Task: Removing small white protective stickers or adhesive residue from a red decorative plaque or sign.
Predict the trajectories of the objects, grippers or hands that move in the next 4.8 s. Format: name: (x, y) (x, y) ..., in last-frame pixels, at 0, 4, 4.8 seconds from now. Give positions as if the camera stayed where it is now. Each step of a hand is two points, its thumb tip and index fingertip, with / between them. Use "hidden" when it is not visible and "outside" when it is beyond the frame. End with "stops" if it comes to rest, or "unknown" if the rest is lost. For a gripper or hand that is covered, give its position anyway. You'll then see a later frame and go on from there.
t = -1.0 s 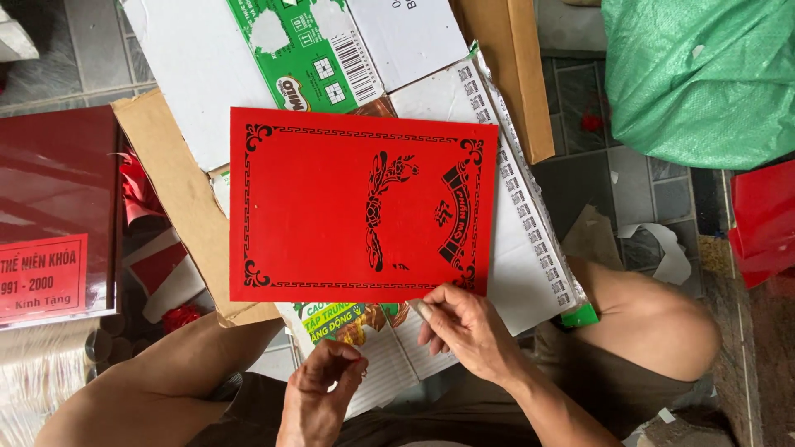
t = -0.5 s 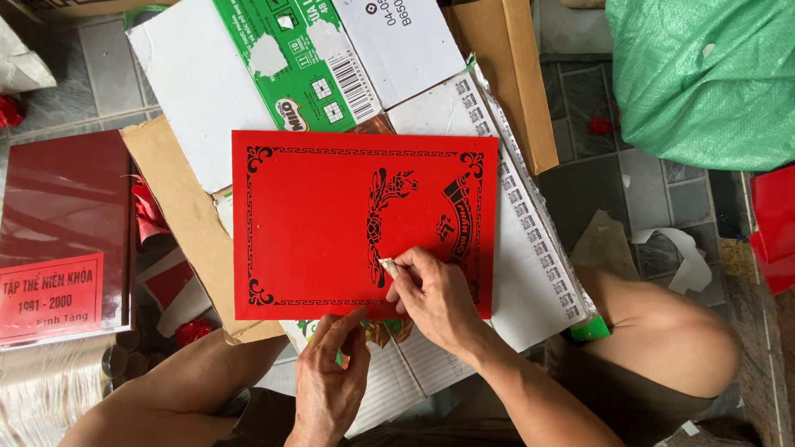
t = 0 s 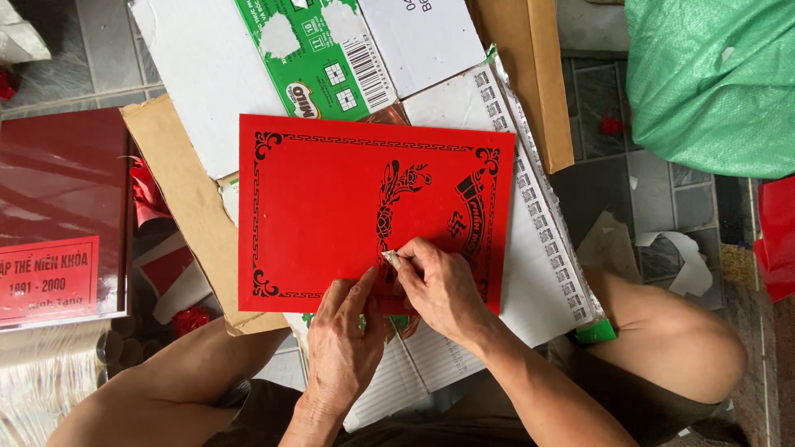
small metal blade: (391, 258) hidden (676, 360)
left hand: (375, 306)/(370, 267) (392, 378)/(400, 365) (343, 384)/(353, 375)
right hand: (394, 261)/(400, 263) (518, 376)/(510, 371) (690, 366)/(681, 350)

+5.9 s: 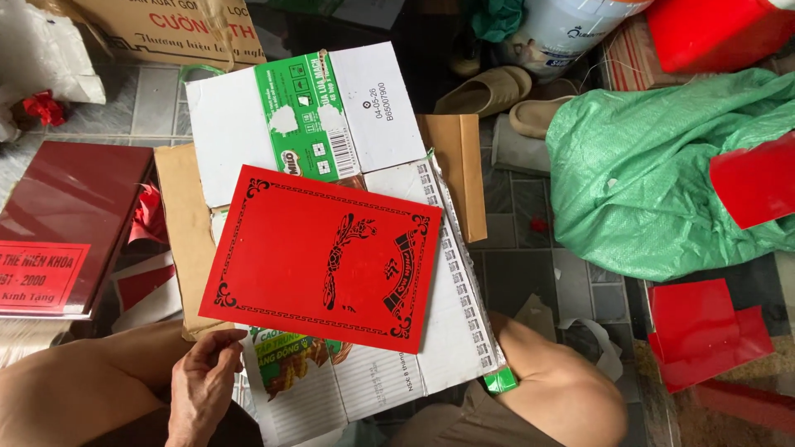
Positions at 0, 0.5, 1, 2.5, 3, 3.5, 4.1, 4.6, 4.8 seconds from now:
red plaque with black ornament: (324, 258) (324, 258) (324, 258) (324, 258) (324, 258) (324, 258) (332, 269) (332, 276) (330, 270)
small metal blade: hidden hidden hidden hidden hidden (425, 184) (424, 249) (423, 307) (423, 332)
stack of white-bordered red sheets: hidden hidden outside outside (291, 117) (338, 136) stops
right hand: (483, 389)/(463, 344) (470, 369)/(460, 315) outside (139, 230)/(105, 203) (373, 148)/(363, 129) (423, 193)/(424, 159) (419, 352)/(433, 325) (428, 352)/(438, 328) (418, 338)/(418, 330)

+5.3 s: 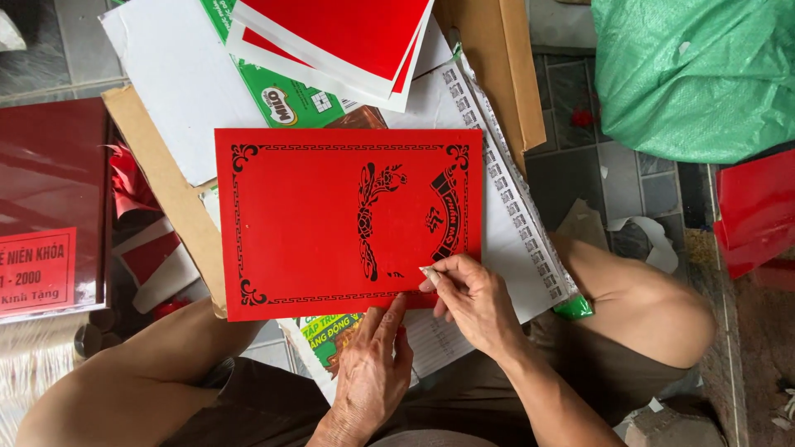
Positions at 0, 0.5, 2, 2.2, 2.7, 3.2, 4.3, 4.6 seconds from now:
small metal blade: (430, 274) (419, 269) (415, 288) (418, 296) (414, 268) stops
left hand: (400, 335)/(399, 296) (402, 319)/(401, 286) (400, 313)/(397, 287) (385, 310)/(383, 306) (394, 314)/(395, 281) (403, 309)/(400, 262) (394, 317)/(397, 278) (395, 309)/(396, 266)
right hand: (434, 278)/(430, 275) (420, 270)/(424, 276) (417, 290)/(414, 297) (425, 299)/(422, 301) (417, 274)/(419, 274) stops

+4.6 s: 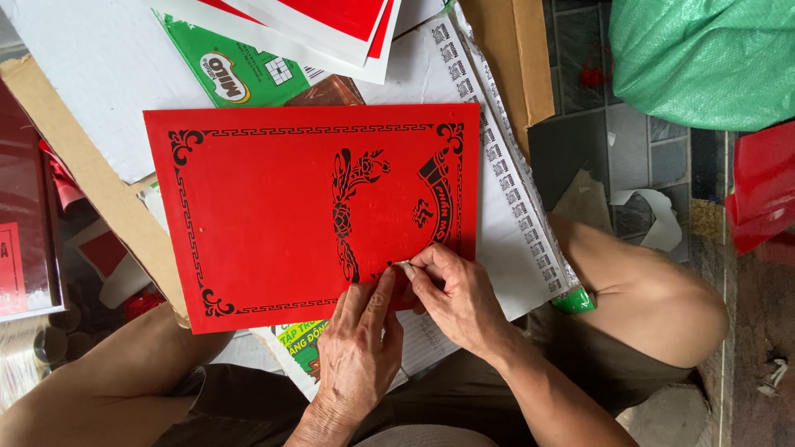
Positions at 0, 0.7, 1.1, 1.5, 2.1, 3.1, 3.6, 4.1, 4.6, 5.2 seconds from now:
small metal blade: (405, 268) (407, 293) (406, 265) (408, 265) (411, 280) (405, 262) (405, 260) (392, 323) (395, 266) (391, 260)
left hand: (386, 314)/(387, 268) (378, 314)/(376, 305) (382, 313)/(384, 276) (390, 311)/(392, 257) (364, 331)/(361, 325) (385, 314)/(386, 276) (389, 309)/(390, 254) (362, 336)/(361, 332) (366, 335)/(370, 302) (374, 318)/(374, 271)
right hand: (410, 272)/(411, 270) (414, 294)/(411, 297) (410, 270)/(411, 269) (409, 266)/(410, 268) (416, 285)/(411, 287) (409, 266)/(411, 266) (409, 266)/(407, 268) (397, 322)/(394, 326) (400, 270)/(400, 270) (394, 265)/(398, 266)

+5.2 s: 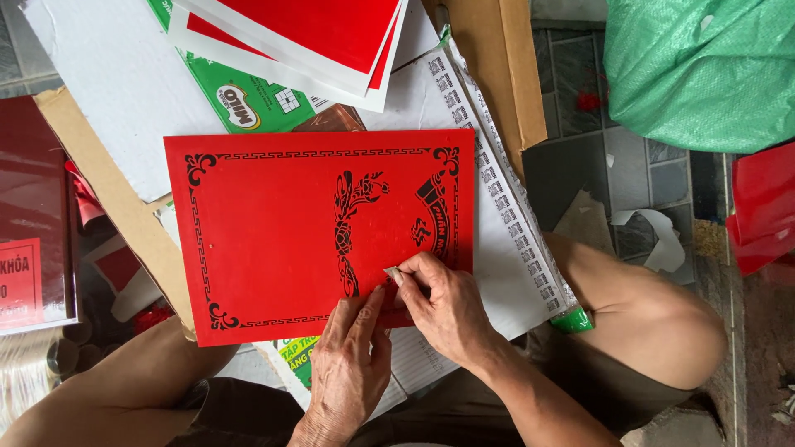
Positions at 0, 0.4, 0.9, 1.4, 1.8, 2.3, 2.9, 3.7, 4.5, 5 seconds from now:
small metal blade: (394, 274) (388, 273) (391, 272) (390, 275) (386, 275) (385, 273) (387, 274) (416, 293) (423, 294) (426, 280)
left hand: (377, 330)/(377, 284) (375, 331)/(374, 287) (377, 329)/(374, 287) (375, 332)/(375, 287) (366, 329)/(370, 290) (364, 321)/(364, 286) (378, 320)/(369, 271) (392, 333)/(398, 289) (379, 318)/(378, 311) (389, 285)/(384, 265)
right hand: (396, 279)/(400, 279) (390, 276)/(395, 278) (392, 275)/(397, 279) (393, 279)/(397, 281) (389, 279)/(391, 280) (387, 276)/(391, 278) (389, 278)/(393, 279) (423, 293)/(413, 298) (430, 298)/(423, 300) (431, 284)/(425, 286)

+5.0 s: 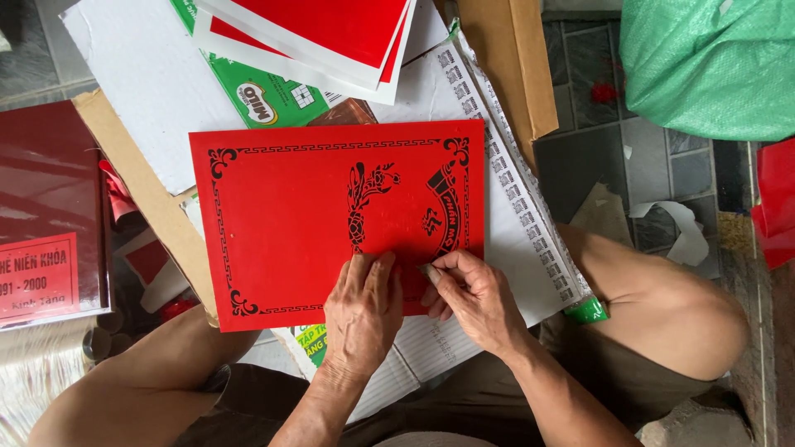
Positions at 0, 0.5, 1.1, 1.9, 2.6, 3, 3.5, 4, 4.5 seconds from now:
small metal blade: (429, 271) (422, 276) (396, 275) (396, 275) (400, 271) (396, 319) (396, 279) (394, 274) (389, 324)
left hand: (392, 275)/(387, 255) (332, 297)/(327, 293) (379, 346)/(375, 324) (375, 332)/(379, 312) (384, 310)/(385, 266) (375, 328)/(374, 321) (369, 327)/(370, 297) (378, 320)/(377, 274) (369, 334)/(367, 319)
right hand: (434, 274)/(429, 277) (427, 280)/(422, 281) (396, 279)/(401, 279) (398, 280)/(402, 282) (403, 276)/(403, 280) (398, 319)/(396, 325) (399, 282)/(401, 283) (397, 278)/(400, 278) (394, 320)/(394, 325)

